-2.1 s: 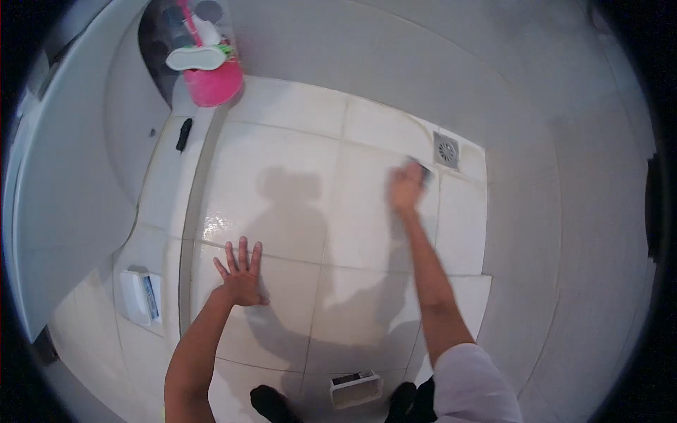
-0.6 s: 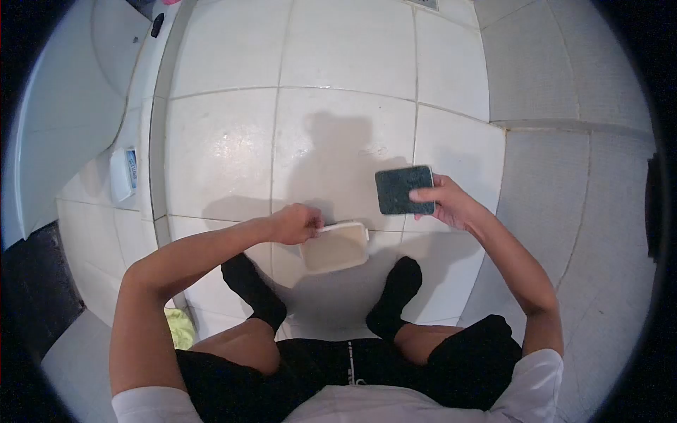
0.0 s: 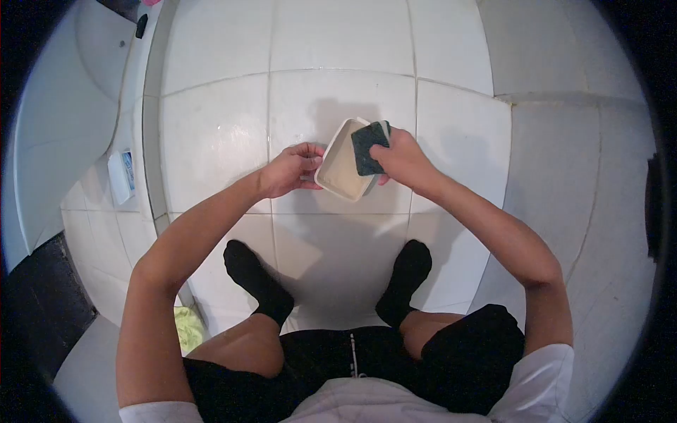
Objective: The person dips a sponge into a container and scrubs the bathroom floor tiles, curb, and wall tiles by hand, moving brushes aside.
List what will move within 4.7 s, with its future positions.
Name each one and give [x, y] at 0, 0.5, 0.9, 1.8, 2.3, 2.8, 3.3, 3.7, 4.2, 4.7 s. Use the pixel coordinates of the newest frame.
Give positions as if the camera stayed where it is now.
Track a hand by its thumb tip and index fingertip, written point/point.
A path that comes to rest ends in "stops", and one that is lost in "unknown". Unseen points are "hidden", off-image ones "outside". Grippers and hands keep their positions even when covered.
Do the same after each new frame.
dark green scouring sponge: [370, 147] [337, 184] [339, 178] [481, 179] [465, 149] [463, 148] [464, 51] outside outside [404, 41]
white rectangular plastic tub: [347, 161] [353, 155] [351, 155] [373, 200] stops
left hand: [322, 159]/[326, 158] [322, 161]/[327, 153] [319, 157]/[326, 150] [321, 145]/[337, 132] [303, 123]/[319, 103] stops
right hand: [370, 148]/[373, 147] [352, 190]/[341, 166] [357, 188]/[333, 174] [475, 198]/[473, 166] [452, 154]/[461, 144] [454, 154]/[457, 145] [453, 57]/[465, 42] outside [369, 8]/outside [394, 56]/[400, 38]

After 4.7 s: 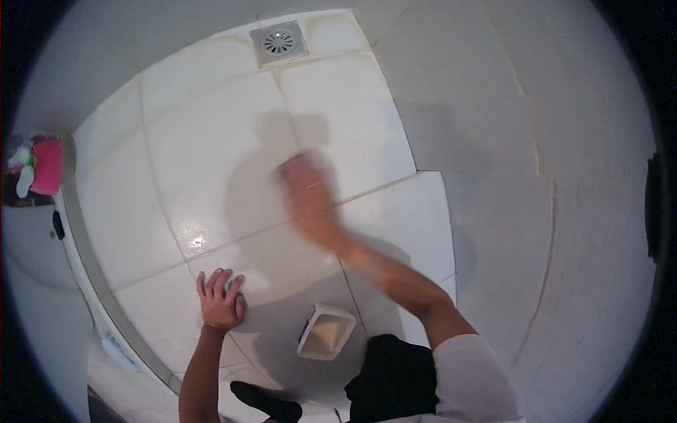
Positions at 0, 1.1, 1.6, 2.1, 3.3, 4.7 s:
dark green scouring sponge: [296, 168] [322, 134] [286, 149] [286, 192] [319, 178] [353, 158]
right hand: [290, 195]/[290, 167] [306, 155]/[319, 116] [276, 187]/[279, 147] [277, 228]/[274, 182] [302, 200]/[307, 162] [344, 174]/[345, 144]

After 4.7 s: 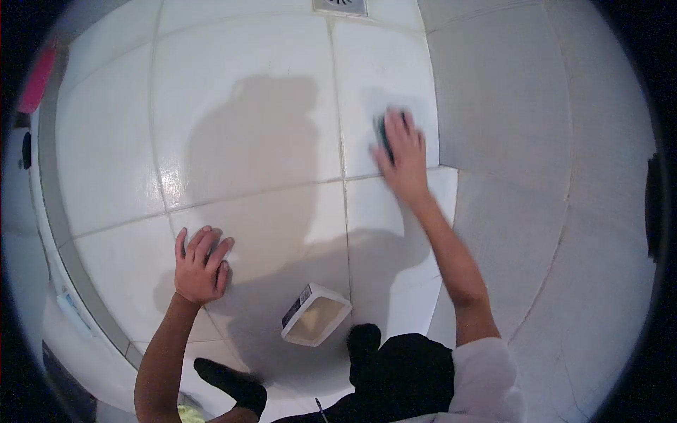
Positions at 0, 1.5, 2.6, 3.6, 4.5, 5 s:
dark green scouring sponge: [391, 133] [262, 176] [398, 163] [418, 162] [437, 193] [469, 201]
right hand: [377, 147]/[387, 116] [265, 199]/[255, 165] [385, 174]/[407, 143] [402, 178]/[412, 154] [425, 207]/[439, 186] [459, 220]/[460, 205]

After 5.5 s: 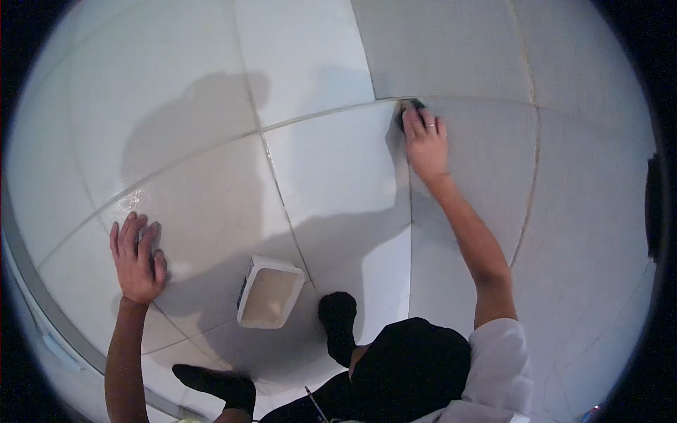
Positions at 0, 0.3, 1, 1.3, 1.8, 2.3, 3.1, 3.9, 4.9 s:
dark green scouring sponge: [411, 113] [390, 112] [388, 113] [390, 113] [390, 109] [388, 106] [298, 118] [339, 101] [203, 59]
right hand: [409, 132]/[408, 111] [382, 123]/[396, 105] [387, 135]/[393, 111] [393, 134]/[398, 110] [390, 126]/[396, 102] [370, 111]/[391, 104] [285, 140]/[289, 121] [330, 110]/[335, 83] [196, 90]/[197, 61]

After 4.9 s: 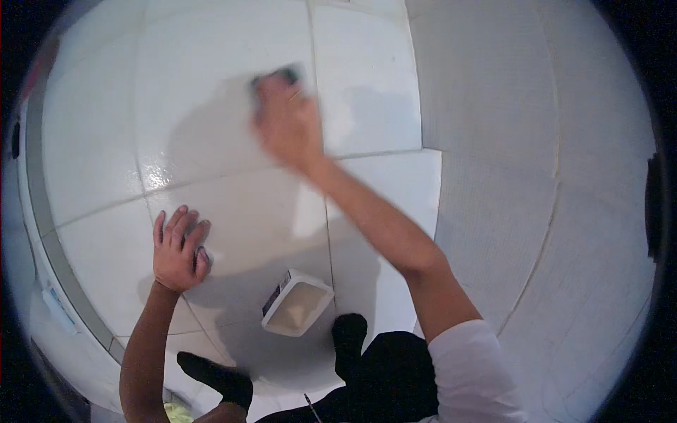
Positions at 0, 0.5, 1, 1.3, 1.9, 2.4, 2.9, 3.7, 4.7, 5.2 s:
dark green scouring sponge: [276, 85] [362, 96] [369, 70] [345, 62] [335, 29] [335, 14] [177, 34] [321, 88] [172, 122] [182, 79]
left hand: [197, 252]/[203, 223] [196, 250]/[199, 222] [198, 254]/[201, 225] [199, 253]/[202, 225] [200, 254]/[202, 226] [199, 254]/[203, 226] [201, 254]/[201, 227] [108, 343]/[105, 324] [123, 269]/[93, 228] [122, 265]/[92, 227]
right hand: [265, 111]/[270, 86] [351, 106]/[357, 84] [355, 85]/[362, 65] [334, 80]/[337, 55] [305, 32]/[332, 22] [317, 19]/[342, 10] [169, 62]/[170, 39] [301, 113]/[317, 79] [169, 151]/[167, 118] [164, 94]/[181, 71]

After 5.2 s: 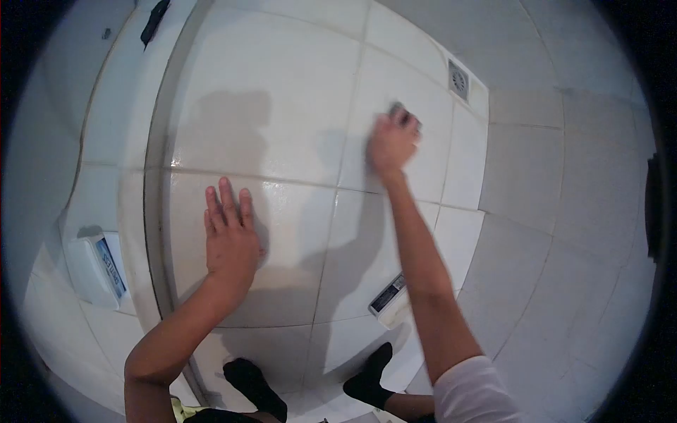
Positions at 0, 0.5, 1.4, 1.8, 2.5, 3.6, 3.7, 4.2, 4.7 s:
dark green scouring sponge: [403, 118] [350, 105] [332, 120] [380, 135] [366, 117] [383, 164] [395, 141] [374, 89] [442, 191]
right hand: [383, 119]/[397, 110] [325, 129]/[339, 103] [311, 137]/[326, 113] [368, 150]/[381, 133] [352, 126]/[359, 109] [372, 173]/[376, 153] [383, 152]/[389, 135] [343, 89]/[368, 81] [423, 189]/[436, 179]

